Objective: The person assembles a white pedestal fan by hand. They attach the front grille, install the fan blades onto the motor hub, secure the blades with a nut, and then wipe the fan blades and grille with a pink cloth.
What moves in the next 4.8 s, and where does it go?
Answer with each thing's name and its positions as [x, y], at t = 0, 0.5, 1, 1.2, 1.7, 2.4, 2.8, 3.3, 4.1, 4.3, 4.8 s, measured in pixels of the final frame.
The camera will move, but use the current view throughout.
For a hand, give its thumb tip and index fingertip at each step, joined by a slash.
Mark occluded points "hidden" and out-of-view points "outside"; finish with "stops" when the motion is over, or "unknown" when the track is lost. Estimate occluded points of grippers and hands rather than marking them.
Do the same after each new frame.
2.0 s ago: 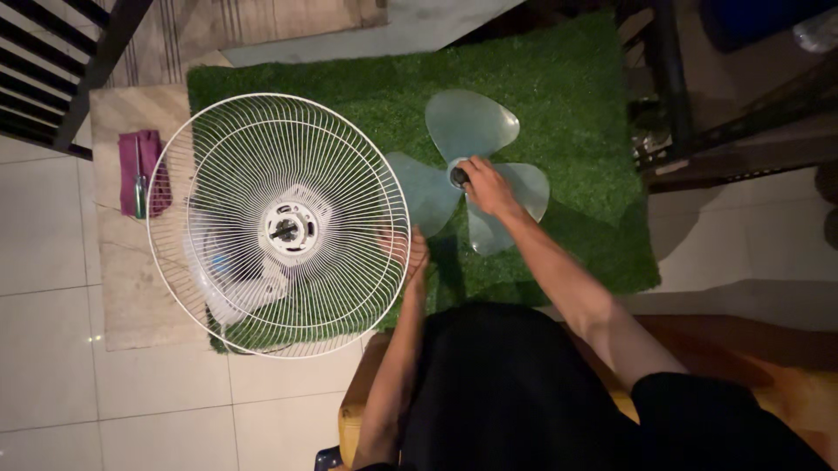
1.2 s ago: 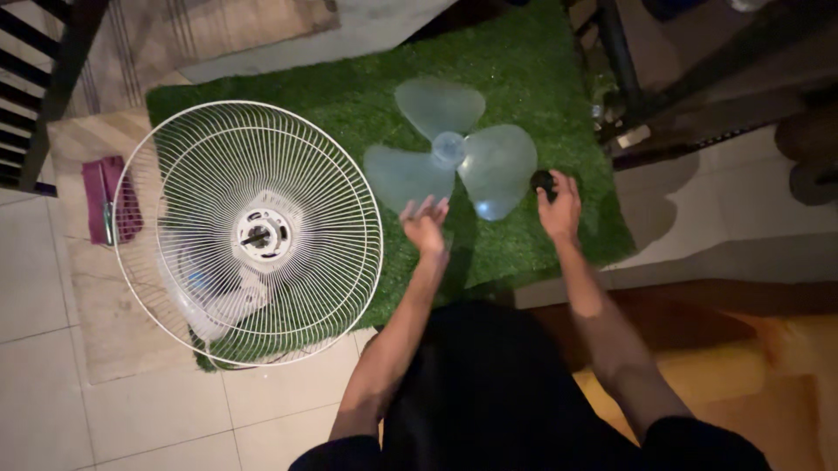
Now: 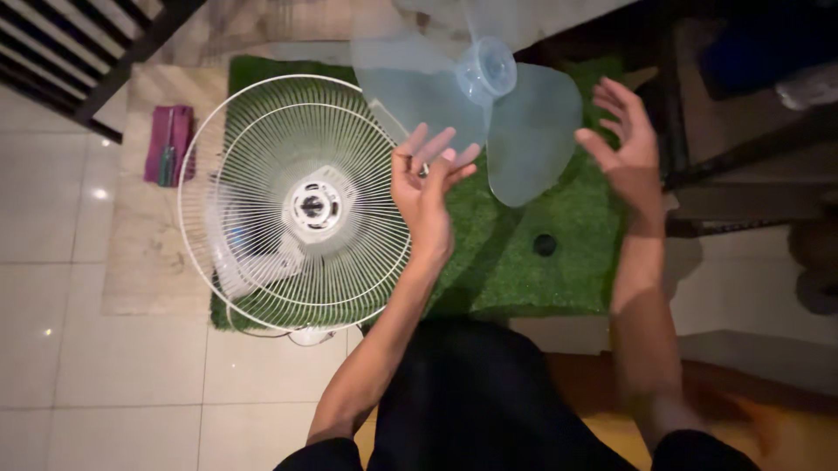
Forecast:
translucent blue three-blade fan propeller: [486, 71] [389, 131] [331, 181] [319, 195] [289, 216] [299, 228] [299, 234] [298, 234] [244, 230] [235, 231] [263, 233]
left hand: [444, 153]/[423, 127] [417, 236]/[380, 191] [285, 243]/[269, 210] [274, 248]/[253, 212] [257, 244]/[248, 221] [255, 248]/[255, 236] [256, 244]/[255, 238] [258, 245]/[254, 236] [238, 238]/[240, 223] [252, 238]/[251, 222] [255, 237]/[253, 232]
right hand: [577, 136]/[609, 81] [427, 130]/[443, 89] [378, 183]/[349, 143] [365, 196]/[339, 158] [316, 223]/[316, 179] [320, 234]/[319, 200] [315, 239]/[322, 204] [314, 242]/[324, 209] [258, 261]/[262, 195] [251, 262]/[252, 199] [278, 258]/[282, 200]

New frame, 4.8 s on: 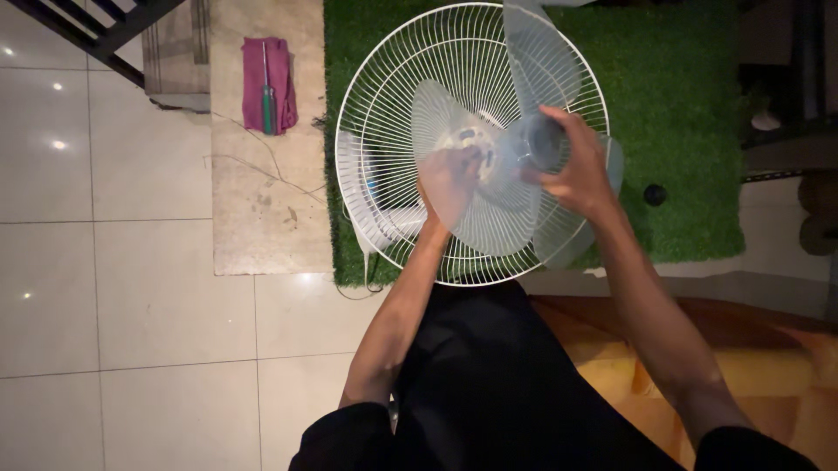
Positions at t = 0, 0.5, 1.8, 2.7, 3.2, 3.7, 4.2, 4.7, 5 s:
translucent blue three-blade fan propeller: [526, 149] [526, 147] [468, 163] [467, 164] [466, 165] [469, 162] [464, 157] stops
left hand: [478, 158]/[475, 152] [479, 157]/[473, 150] [325, 170]/[330, 148] [334, 181]/[337, 161] [381, 173]/[370, 153] [439, 123]/[407, 94] [432, 118]/[411, 91] [434, 114]/[418, 89] [426, 112]/[407, 87]
right hand: [519, 179]/[542, 111] [513, 178]/[539, 111] [462, 205]/[471, 139] [464, 201]/[463, 141] [469, 199]/[460, 142] [471, 193]/[461, 137] [464, 191]/[458, 133] stops

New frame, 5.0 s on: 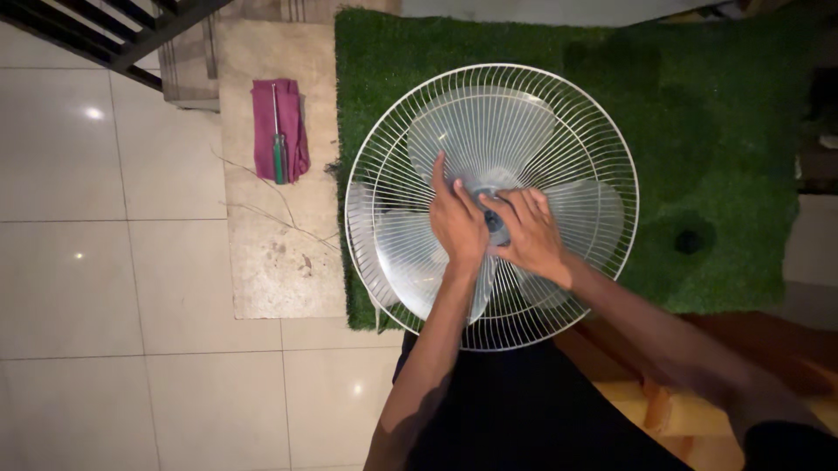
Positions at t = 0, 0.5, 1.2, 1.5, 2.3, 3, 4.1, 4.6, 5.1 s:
translucent blue three-blade fan propeller: [491, 218] [489, 216] [487, 220] [486, 221] [494, 229] [488, 204] [494, 204] [500, 215] [573, 226]
left hand: [457, 179]/[438, 153] [457, 177]/[436, 150] [453, 190]/[434, 163] [456, 192]/[436, 162] [454, 206]/[433, 174] [475, 208]/[461, 179] [488, 214]/[476, 187] [488, 226]/[475, 205] [611, 253]/[607, 232]
right hand: [489, 252]/[484, 196] [484, 246]/[483, 193] [492, 252]/[482, 202] [494, 251]/[482, 204] [515, 283]/[532, 204] [511, 230]/[501, 191] [522, 229]/[500, 191] [533, 247]/[518, 210] [693, 240]/[693, 209]

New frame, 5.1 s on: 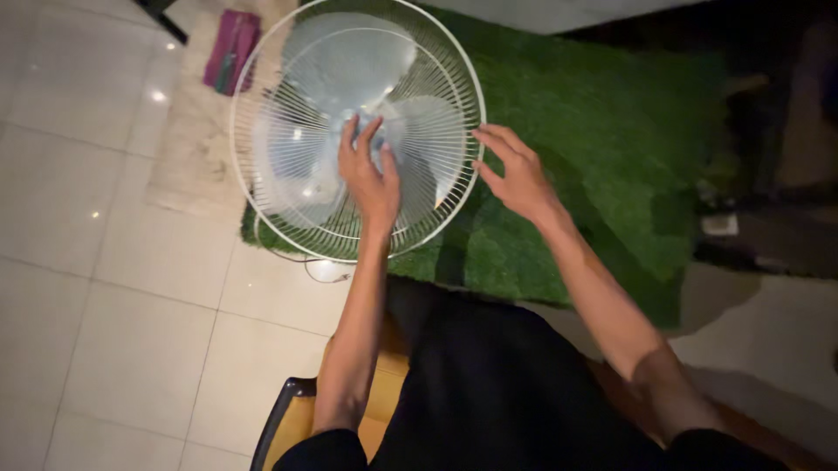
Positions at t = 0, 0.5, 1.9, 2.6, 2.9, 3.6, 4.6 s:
round black blade nut: [578, 244] [578, 244] [578, 191] [439, 143] [428, 132] [423, 125] [399, 116]
left hand: [385, 147]/[376, 120] [606, 205]/[622, 187] [599, 212]/[604, 177] [409, 160]/[402, 138] [379, 162]/[358, 112] [381, 164]/[367, 107] [379, 149]/[370, 92]
right hand: [475, 165]/[474, 131] [618, 222]/[628, 203] [608, 206]/[602, 181] [435, 151]/[426, 125] [405, 138]/[401, 112] [393, 143]/[384, 114] [359, 134]/[342, 110]

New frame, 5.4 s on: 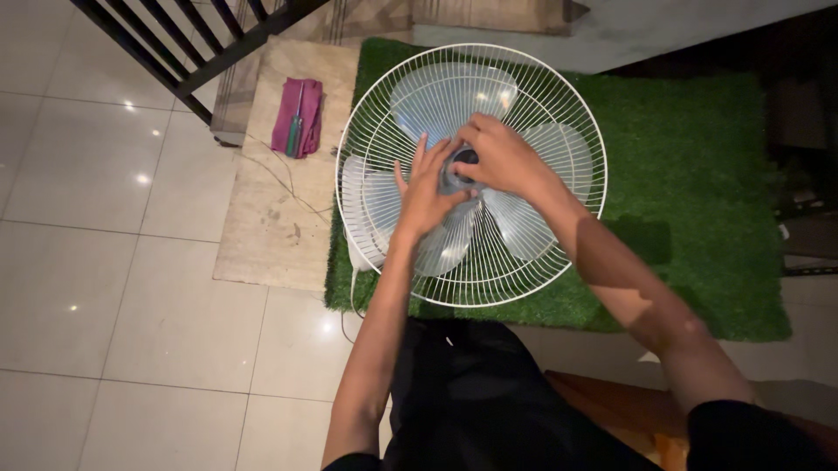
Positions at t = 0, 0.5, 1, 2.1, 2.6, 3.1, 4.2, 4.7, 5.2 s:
right hand: [461, 173]/[463, 148] [461, 166]/[460, 149] [465, 153]/[466, 143] [456, 157]/[452, 158] [455, 158]/[451, 157] [453, 156]/[452, 152] [455, 145]/[451, 147] stops

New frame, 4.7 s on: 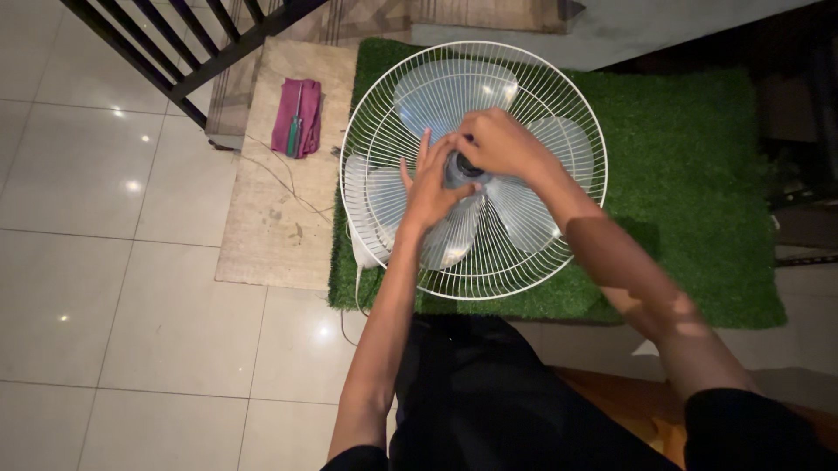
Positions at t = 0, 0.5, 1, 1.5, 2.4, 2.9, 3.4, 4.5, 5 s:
right hand: [458, 141]/[461, 141] [459, 143]/[456, 142] [455, 141]/[453, 139] [459, 144]/[462, 142] [469, 167]/[473, 147] [469, 173]/[461, 150] [468, 173]/[459, 146] [463, 178]/[459, 160] [447, 184]/[446, 172]

